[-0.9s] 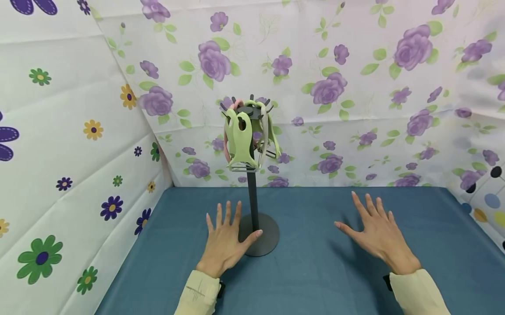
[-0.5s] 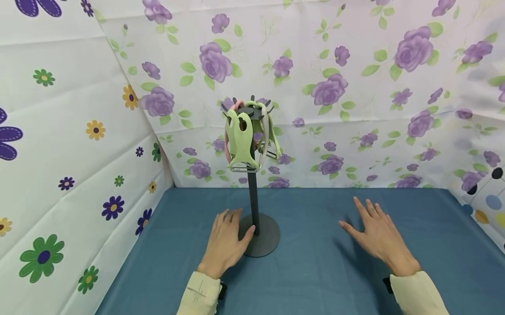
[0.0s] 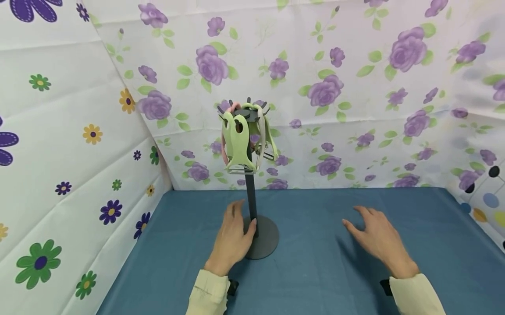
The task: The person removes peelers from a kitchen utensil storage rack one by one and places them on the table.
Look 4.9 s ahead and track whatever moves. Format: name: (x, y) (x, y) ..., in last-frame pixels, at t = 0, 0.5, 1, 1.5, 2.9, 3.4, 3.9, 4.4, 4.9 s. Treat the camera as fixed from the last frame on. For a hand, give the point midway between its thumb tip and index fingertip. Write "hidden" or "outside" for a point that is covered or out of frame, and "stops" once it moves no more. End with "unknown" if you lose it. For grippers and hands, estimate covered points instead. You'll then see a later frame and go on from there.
left hand: (248, 207) (251, 193) (255, 195) (256, 196) (261, 200) (257, 194) stops
right hand: (342, 212) (343, 207) (335, 199) (323, 188) (300, 178) (291, 175) (282, 176) (273, 174) (266, 173)

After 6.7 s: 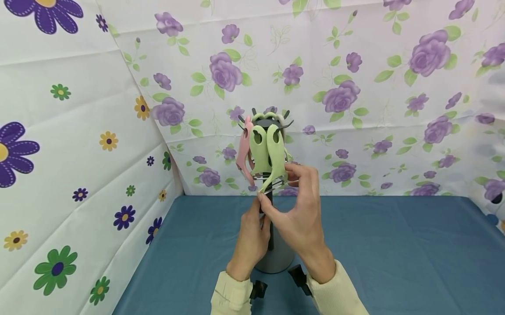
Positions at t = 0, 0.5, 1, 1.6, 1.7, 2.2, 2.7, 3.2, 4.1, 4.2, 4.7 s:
light green peeler: (276, 157) (278, 155) (279, 152) (284, 150) (285, 150) (295, 154) (313, 160) (323, 165) (335, 171) (337, 171) (341, 172)
right hand: (269, 179) (271, 177) (272, 176) (277, 175) (278, 175) (288, 177) (302, 181) (312, 186) (324, 191) (325, 190) (330, 190)

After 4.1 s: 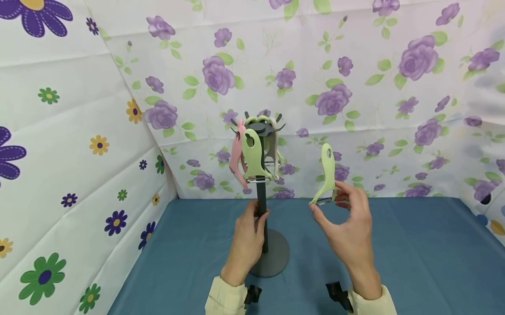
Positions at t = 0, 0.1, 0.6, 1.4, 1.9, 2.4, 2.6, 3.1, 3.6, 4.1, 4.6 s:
light green peeler: (328, 173) (330, 173) (334, 174) (337, 177) (336, 178) (335, 180) (335, 180) (331, 183) (328, 186) (326, 189) (325, 192)
right hand: (317, 193) (318, 193) (323, 193) (326, 193) (328, 194) (327, 194) (327, 195) (324, 197) (321, 200) (319, 203) (319, 205)

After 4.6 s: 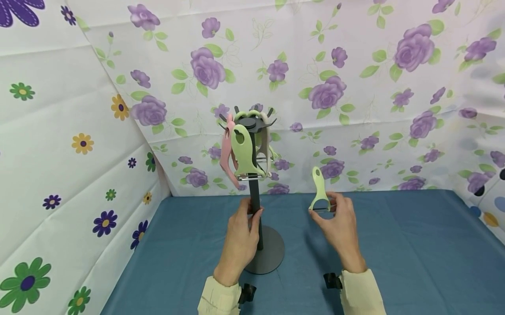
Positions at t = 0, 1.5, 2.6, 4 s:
light green peeler: (320, 188) (315, 200) (312, 208) (312, 215)
right hand: (313, 201) (310, 209) (309, 216) (310, 224)

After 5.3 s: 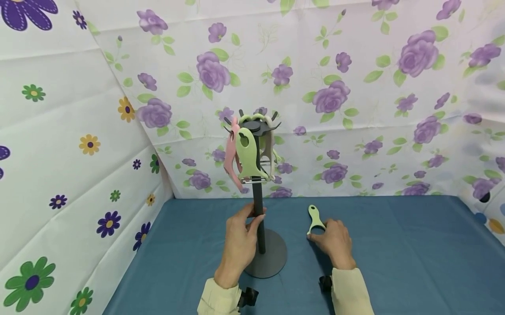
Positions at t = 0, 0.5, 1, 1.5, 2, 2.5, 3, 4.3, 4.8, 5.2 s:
dark gray rotating utensil rack: (257, 193) (256, 195) (247, 196) stops
left hand: (262, 209) (261, 209) (253, 209) (252, 211) (252, 212) (253, 205) stops
right hand: (312, 229) (313, 229) (314, 228) (313, 228) (313, 227) (312, 218) (301, 208) (288, 191) (281, 188) (274, 187)

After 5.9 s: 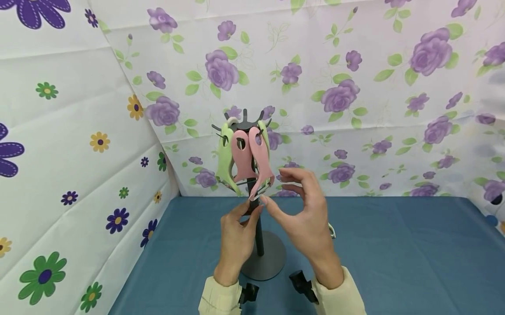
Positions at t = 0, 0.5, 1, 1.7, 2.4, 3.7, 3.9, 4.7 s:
pink peeler: (261, 160) (261, 160) (261, 160) (264, 161) (268, 162) (271, 155) (274, 153) (298, 155)
right hand: (268, 183) (257, 184) (255, 183) (262, 184) (267, 184) (270, 177) (273, 176) (292, 177)

